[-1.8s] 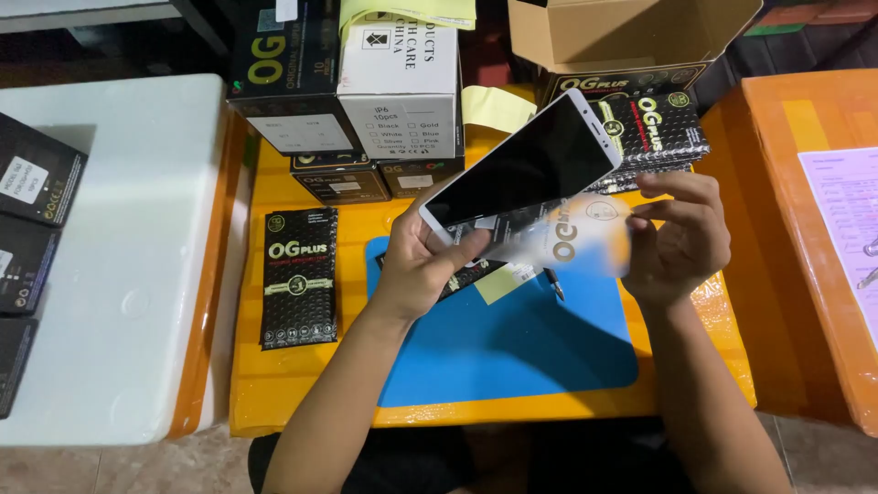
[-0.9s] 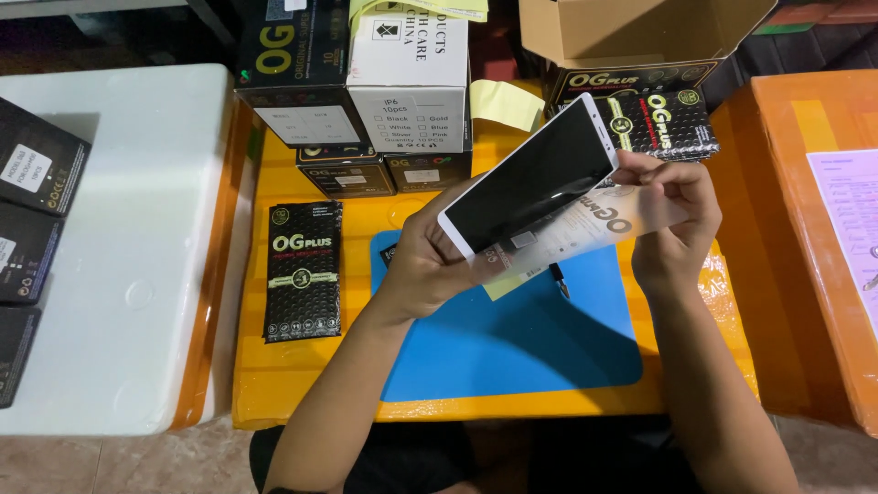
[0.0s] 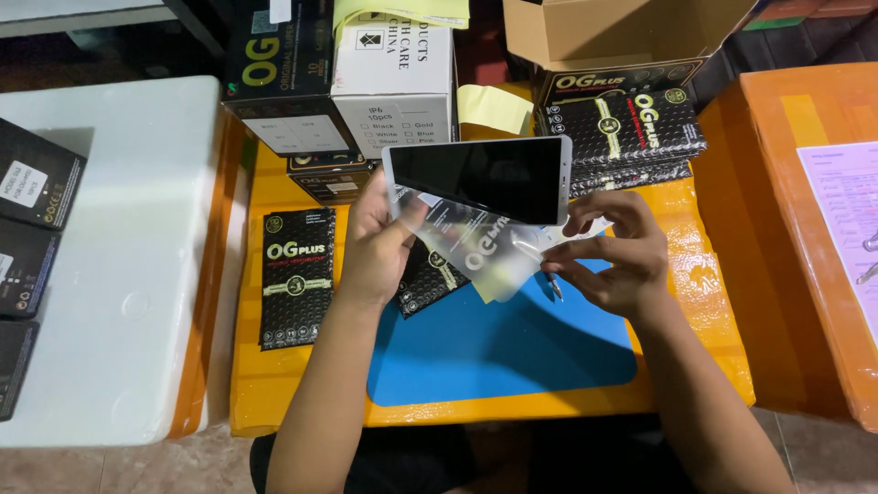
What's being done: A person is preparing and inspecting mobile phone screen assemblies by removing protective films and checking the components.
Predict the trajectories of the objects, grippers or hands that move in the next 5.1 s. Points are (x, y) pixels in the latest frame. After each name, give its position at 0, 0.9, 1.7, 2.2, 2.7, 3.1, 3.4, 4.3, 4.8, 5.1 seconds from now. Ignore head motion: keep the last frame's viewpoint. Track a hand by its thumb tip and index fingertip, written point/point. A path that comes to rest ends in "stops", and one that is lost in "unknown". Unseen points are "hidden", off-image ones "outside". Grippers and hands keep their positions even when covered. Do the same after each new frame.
phone screen assembly: (477, 180) (502, 217) (514, 249) (513, 246) (529, 239) (518, 206) (520, 196) stops
clear printed protective film: (480, 244) (508, 217) (528, 216) (516, 228) (529, 223) (532, 212) (524, 199) stops
left hand: (420, 205)/(419, 163) (461, 244)/(472, 215) (463, 219)/(482, 222) (457, 209)/(476, 216) (460, 220)/(480, 216) (468, 202)/(483, 188) (455, 200)/(477, 191) (466, 205)/(499, 190) (458, 211)/(490, 198) (460, 210)/(488, 202)
right hand: (540, 257)/(551, 258) (583, 222)/(582, 226) (613, 195)/(605, 207) (609, 213)/(604, 222) (624, 199)/(621, 214) (618, 198)/(616, 207) (629, 168)/(618, 172) (514, 248)/(492, 219) (576, 191)/(566, 161) (591, 187)/(574, 157)

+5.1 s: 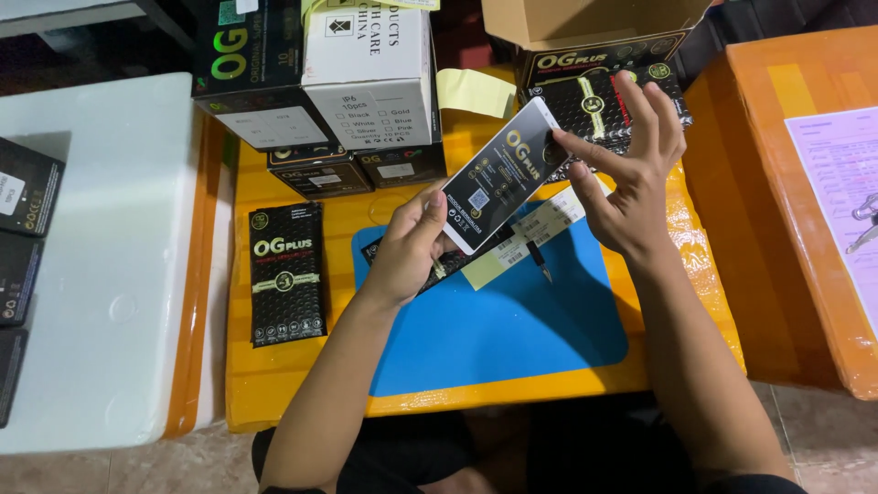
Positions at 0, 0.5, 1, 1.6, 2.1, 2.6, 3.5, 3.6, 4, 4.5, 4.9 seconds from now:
phone screen assembly: (502, 176) (512, 189) (501, 256) (502, 213) (459, 203) (460, 200) (479, 201) stops
clear printed protective film: (502, 176) (512, 189) (501, 256) (502, 213) hidden hidden hidden hidden hidden hidden hidden
black and clear pen: (535, 252) (535, 252) (535, 252) (535, 252) (521, 226) (542, 188) (551, 192) (549, 192) (547, 192) (560, 194) (559, 194)
left hand: (440, 194)/(471, 185) (484, 231)/(489, 193) (497, 223)/(491, 245) (533, 267)/(484, 182) (458, 209)/(473, 174) (483, 209)/(454, 166) (491, 224)/(471, 177) (492, 226)/(470, 179) (489, 223)/(469, 179) (499, 229)/(473, 182) (489, 227)/(467, 180)
right hand: (572, 164)/(555, 135) (578, 158)/(567, 138) (535, 212)/(529, 212) (538, 197)/(530, 175) (527, 235)/(529, 209) (539, 245)/(536, 236) (535, 253)/(523, 237) (536, 260)/(527, 237) (530, 265)/(526, 240) (524, 264)/(515, 252) (532, 276)/(525, 265)

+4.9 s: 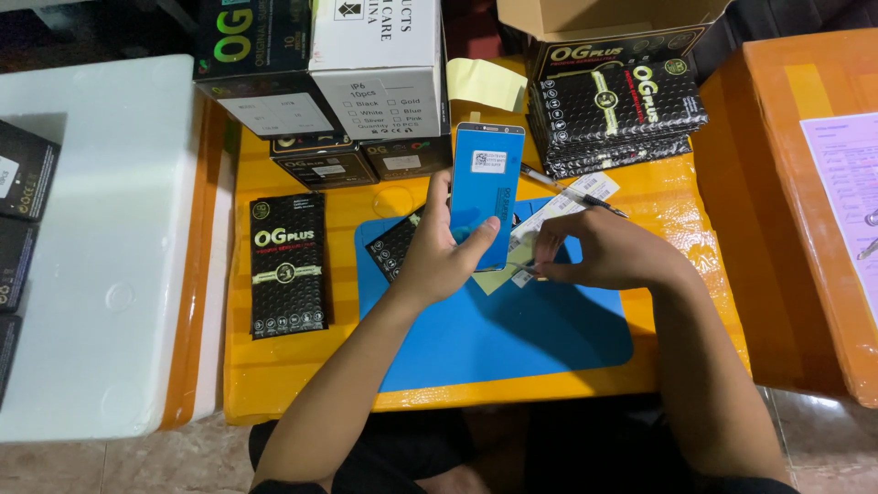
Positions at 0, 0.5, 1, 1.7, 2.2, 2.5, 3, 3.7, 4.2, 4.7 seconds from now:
phone screen assembly: (484, 196) (476, 181) (476, 168) (515, 138) (419, 119) (415, 119) (420, 124) (441, 116) (450, 114) (440, 111)
black and clear pen: (572, 193) (567, 191) (574, 192) (573, 201) (545, 177) (541, 178) (547, 184) (557, 185) stops
small white barcode sticker: (523, 276) (540, 197) (538, 156) (530, 171) (524, 183) (515, 185) (504, 194) (492, 184) (489, 184) (484, 185)
left hand: (498, 225)/(475, 176) (494, 226)/(463, 158) (524, 265)/(444, 141) (510, 234)/(491, 154) (478, 230)/(425, 165) (480, 235)/(427, 172) (480, 235)/(426, 165) (475, 224)/(444, 161) (461, 211)/(447, 159) (466, 211)/(440, 152)
right hand: (539, 276)/(532, 264) (557, 208)/(562, 199) (542, 215)/(547, 199) (544, 203)/(549, 204) (515, 257)/(499, 218) (501, 248)/(488, 216) (498, 262)/(488, 225) (486, 250)/(485, 218) (480, 246)/(477, 211) (470, 246)/(468, 209)

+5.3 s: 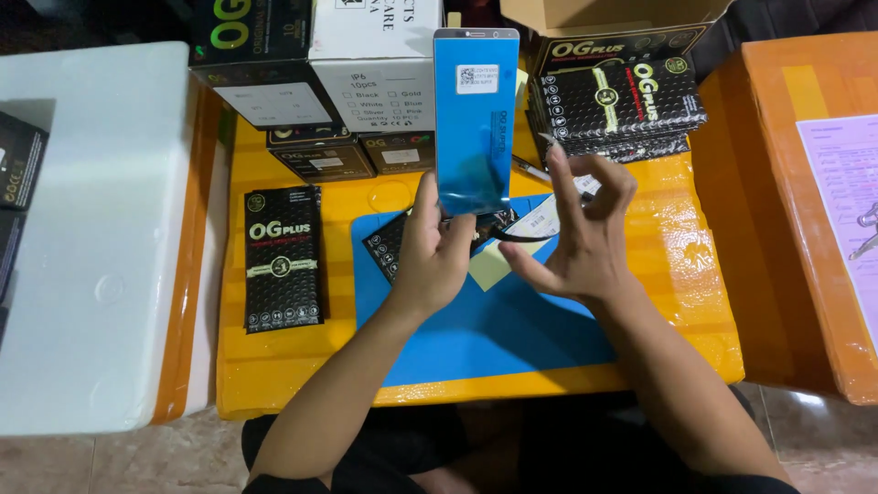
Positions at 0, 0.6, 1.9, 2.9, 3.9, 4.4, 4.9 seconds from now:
phone screen assembly: (475, 123) (488, 147) (483, 205) (488, 215) (470, 204) (446, 191) (457, 194)
black and clear pen: (553, 181) (566, 165) (558, 176) (577, 188) (562, 185) (571, 170) (625, 223)
small white barcode sticker: (549, 140) (550, 149) (508, 238) (496, 242) (484, 226) (464, 212) (482, 211)
left hand: (477, 219)/(471, 164) (503, 218)/(488, 169) (463, 195)/(486, 171) (473, 214)/(494, 186) (463, 204)/(456, 161) (440, 198)/(424, 160) (467, 217)/(432, 169)
right hand: (502, 243)/(544, 153) (517, 226)/(523, 192) (522, 238)/(535, 220) (511, 232)/(514, 215) (571, 205)/(579, 184) (601, 200)/(597, 186) (562, 220)/(543, 220)

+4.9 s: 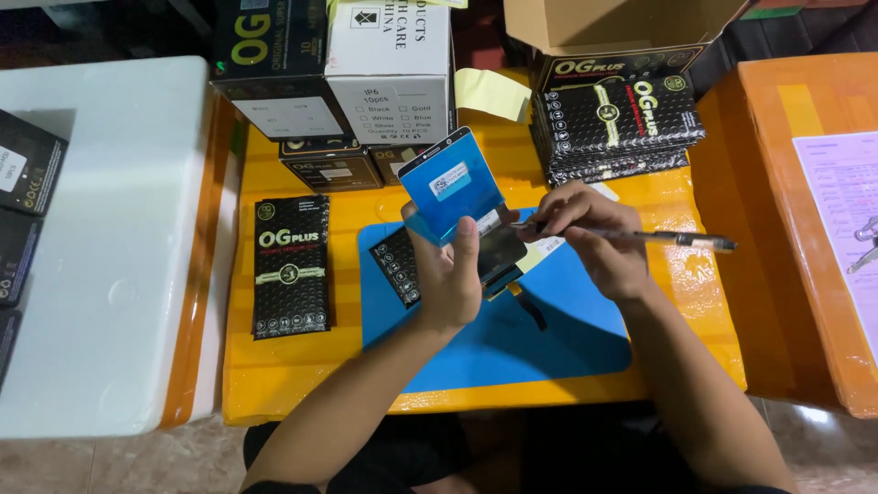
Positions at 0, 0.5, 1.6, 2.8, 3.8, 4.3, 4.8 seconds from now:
phone screen assembly: (462, 206) (479, 215) (480, 220) (479, 219) (481, 221) (506, 220) (514, 226)
black and clear pen: (626, 235) (629, 267) (623, 261) (623, 262) (628, 265) (587, 151) (588, 271)
small white barcode sticker: (487, 222) (508, 227) (511, 230) (510, 230) (512, 232) (517, 236) hidden
left hand: (472, 228)/(438, 182) (504, 242)/(467, 191) (506, 252)/(481, 198) (509, 254)/(450, 203) (522, 254)/(454, 194) (420, 249)/(463, 168) (516, 229)/(498, 191)
right hand: (565, 232)/(546, 232) (523, 231)/(548, 240) (523, 219)/(545, 244) (531, 214)/(550, 247) (540, 214)/(556, 251) (571, 175)/(596, 160) (562, 184)/(559, 154)

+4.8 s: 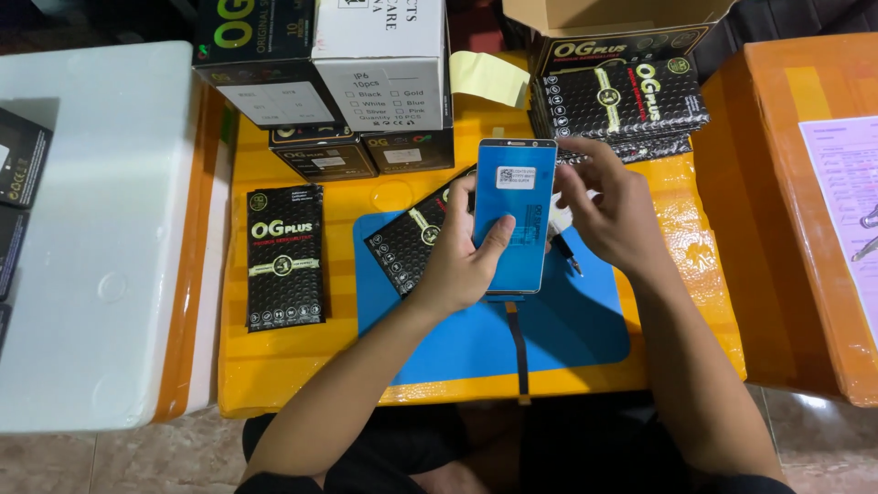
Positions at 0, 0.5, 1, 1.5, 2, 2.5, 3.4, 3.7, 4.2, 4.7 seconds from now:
phone screen assembly: (512, 215) (555, 219) (529, 188) (524, 183) (588, 169) (611, 129) (582, 135) (532, 149) hidden hidden
black OG Plus bubble pouch: (423, 237) (423, 237) (423, 237) (423, 237) (454, 222) (471, 222) (482, 210) (482, 201) (383, 252) (271, 229)
left hand: (514, 218)/(496, 179) (525, 249)/(518, 163) (524, 253)/(481, 135) (512, 245)/(479, 129) (485, 222)/(455, 163) (516, 248)/(476, 162) (525, 245)/(480, 151) (519, 234)/(470, 145) (417, 258)/(369, 196) (310, 226)/(240, 170)
right hand: (561, 172)/(558, 140) (579, 169)/(575, 135) (567, 186)/(555, 146) (554, 237)/(553, 132) (605, 163)/(654, 90) (631, 134)/(695, 88) (582, 161)/(644, 101) (545, 190)/(551, 142) (546, 195)/(538, 158) (565, 169)/(558, 151)

